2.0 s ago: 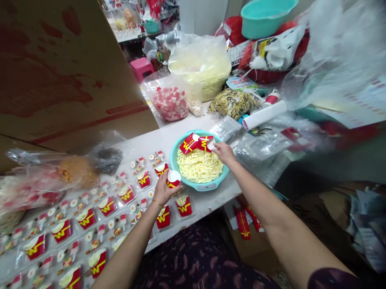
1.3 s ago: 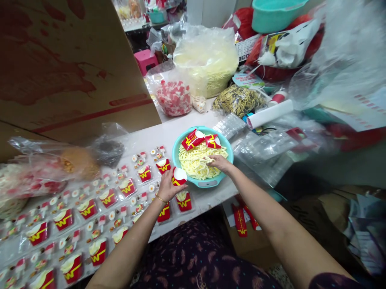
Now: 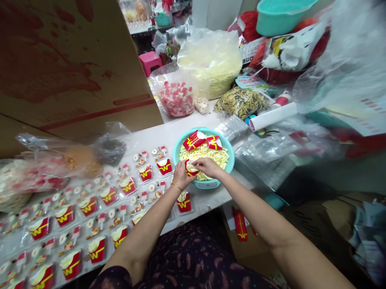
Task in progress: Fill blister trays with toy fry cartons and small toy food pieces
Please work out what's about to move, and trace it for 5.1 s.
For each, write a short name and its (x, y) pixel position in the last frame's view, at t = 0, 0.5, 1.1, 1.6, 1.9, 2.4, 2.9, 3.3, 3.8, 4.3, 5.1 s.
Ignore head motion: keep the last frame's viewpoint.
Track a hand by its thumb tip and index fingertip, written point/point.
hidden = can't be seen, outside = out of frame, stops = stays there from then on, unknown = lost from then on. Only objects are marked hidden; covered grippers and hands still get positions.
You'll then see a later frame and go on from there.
red toy fry carton: (191, 169) (187, 169) (192, 168) (192, 169) (194, 170) (196, 174) (192, 172) (192, 172) (191, 177) (184, 181) (43, 264)
left hand: (195, 175)/(190, 161) (191, 176)/(184, 162) (196, 175)/(190, 161) (197, 174)/(190, 161) (200, 175)/(191, 162) (198, 170)/(193, 163) (192, 168)/(186, 162) (193, 169)/(189, 163) (190, 173)/(186, 167) (185, 177)/(182, 170) (31, 284)/(29, 274)
right hand: (193, 169)/(189, 169) (203, 175)/(202, 167) (197, 164)/(195, 158) (196, 167)/(191, 165) (197, 170)/(191, 171) (201, 164)/(197, 159) (200, 169)/(195, 163) (195, 163)/(192, 164) (193, 171)/(189, 170) (183, 175)/(181, 178) (18, 268)/(30, 266)

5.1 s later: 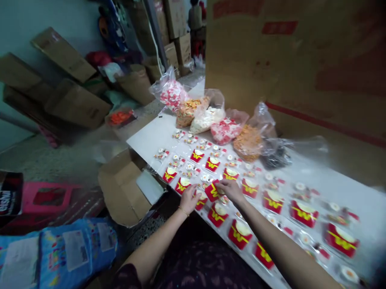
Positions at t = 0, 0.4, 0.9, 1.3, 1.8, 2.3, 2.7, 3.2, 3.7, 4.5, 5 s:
red toy fry carton: (213, 191) (186, 146) stops
left hand: (201, 193)/(199, 184) (180, 162)/(181, 154) (184, 161)/(183, 154) (183, 159)/(183, 154) (237, 203)/(240, 198) outside outside outside outside outside outside
right hand: (215, 183)/(219, 190) (185, 140)/(185, 143) (185, 147)/(183, 146) (191, 154)/(187, 150) outside/(356, 286) outside outside outside outside outside outside

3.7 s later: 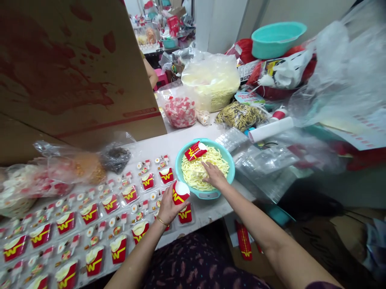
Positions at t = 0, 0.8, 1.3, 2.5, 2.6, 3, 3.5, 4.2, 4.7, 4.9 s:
red toy fry carton: (180, 193) (177, 184) (190, 179) (195, 178) (194, 179) (188, 179) (190, 179) stops
left hand: (186, 201)/(175, 182) (185, 196)/(176, 175) (194, 190)/(188, 170) (201, 188)/(194, 171) (200, 184)/(194, 174) (190, 178)/(183, 172) (191, 179)/(186, 172) (195, 180)/(191, 173) stops
right hand: (205, 177)/(203, 162) (205, 171)/(204, 164) (195, 177)/(193, 166) (197, 179)/(192, 180) (197, 181)/(192, 179) (210, 174)/(207, 170) (214, 172)/(213, 166) (196, 177)/(191, 175) (206, 173)/(200, 171) (209, 172)/(202, 169)

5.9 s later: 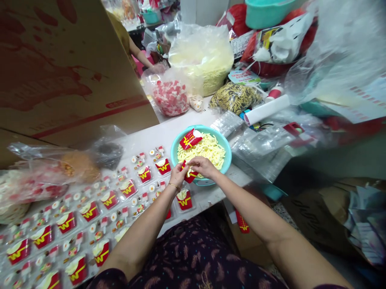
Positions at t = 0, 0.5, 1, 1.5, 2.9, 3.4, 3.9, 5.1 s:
red toy fry carton: (189, 173) (188, 171) (190, 170) (189, 177) outside outside outside hidden
left hand: (190, 165)/(187, 163) (187, 164)/(184, 162) (187, 164)/(186, 162) (188, 169)/(187, 166) outside/(37, 274) unknown
right hand: (193, 166)/(189, 165) (203, 156)/(201, 155) (197, 161)/(193, 159) (193, 169)/(187, 168) outside outside outside (197, 144)/(198, 142)

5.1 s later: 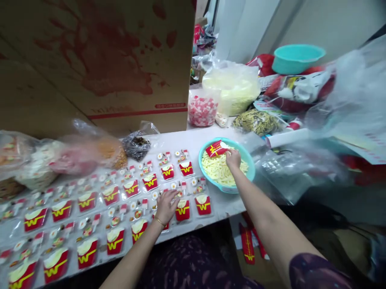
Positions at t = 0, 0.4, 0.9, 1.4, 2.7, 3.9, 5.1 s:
red toy fry carton: (218, 149) (218, 153) (247, 162) (212, 176) (218, 170) (217, 174) (217, 171)
stack of flat red fry cartons: (214, 150) (214, 153) (224, 153) (216, 154) stops
left hand: (177, 198)/(179, 193) (209, 177)/(205, 163) (228, 162)/(225, 143) (217, 185)/(212, 167) (218, 180)/(213, 163) (221, 180)/(216, 166) (218, 178)/(214, 163)
right hand: (228, 152)/(227, 151) (223, 153)/(223, 155) (249, 163)/(246, 165) (230, 175)/(228, 172) (227, 168)/(222, 160) (218, 175)/(217, 177) (225, 169)/(222, 166)

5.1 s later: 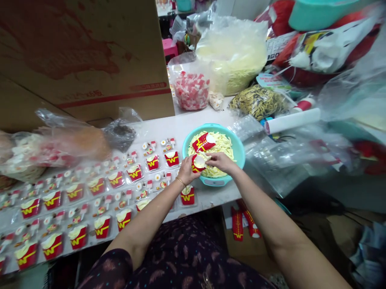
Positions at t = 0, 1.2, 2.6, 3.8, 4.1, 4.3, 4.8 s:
red toy fry carton: (198, 164) (198, 165) (141, 185) (0, 224) outside outside outside
right hand: (206, 163)/(204, 158) (208, 164)/(204, 160) (138, 183)/(140, 186) outside/(2, 220) outside (1, 225)/(3, 223) (4, 225)/(3, 222)

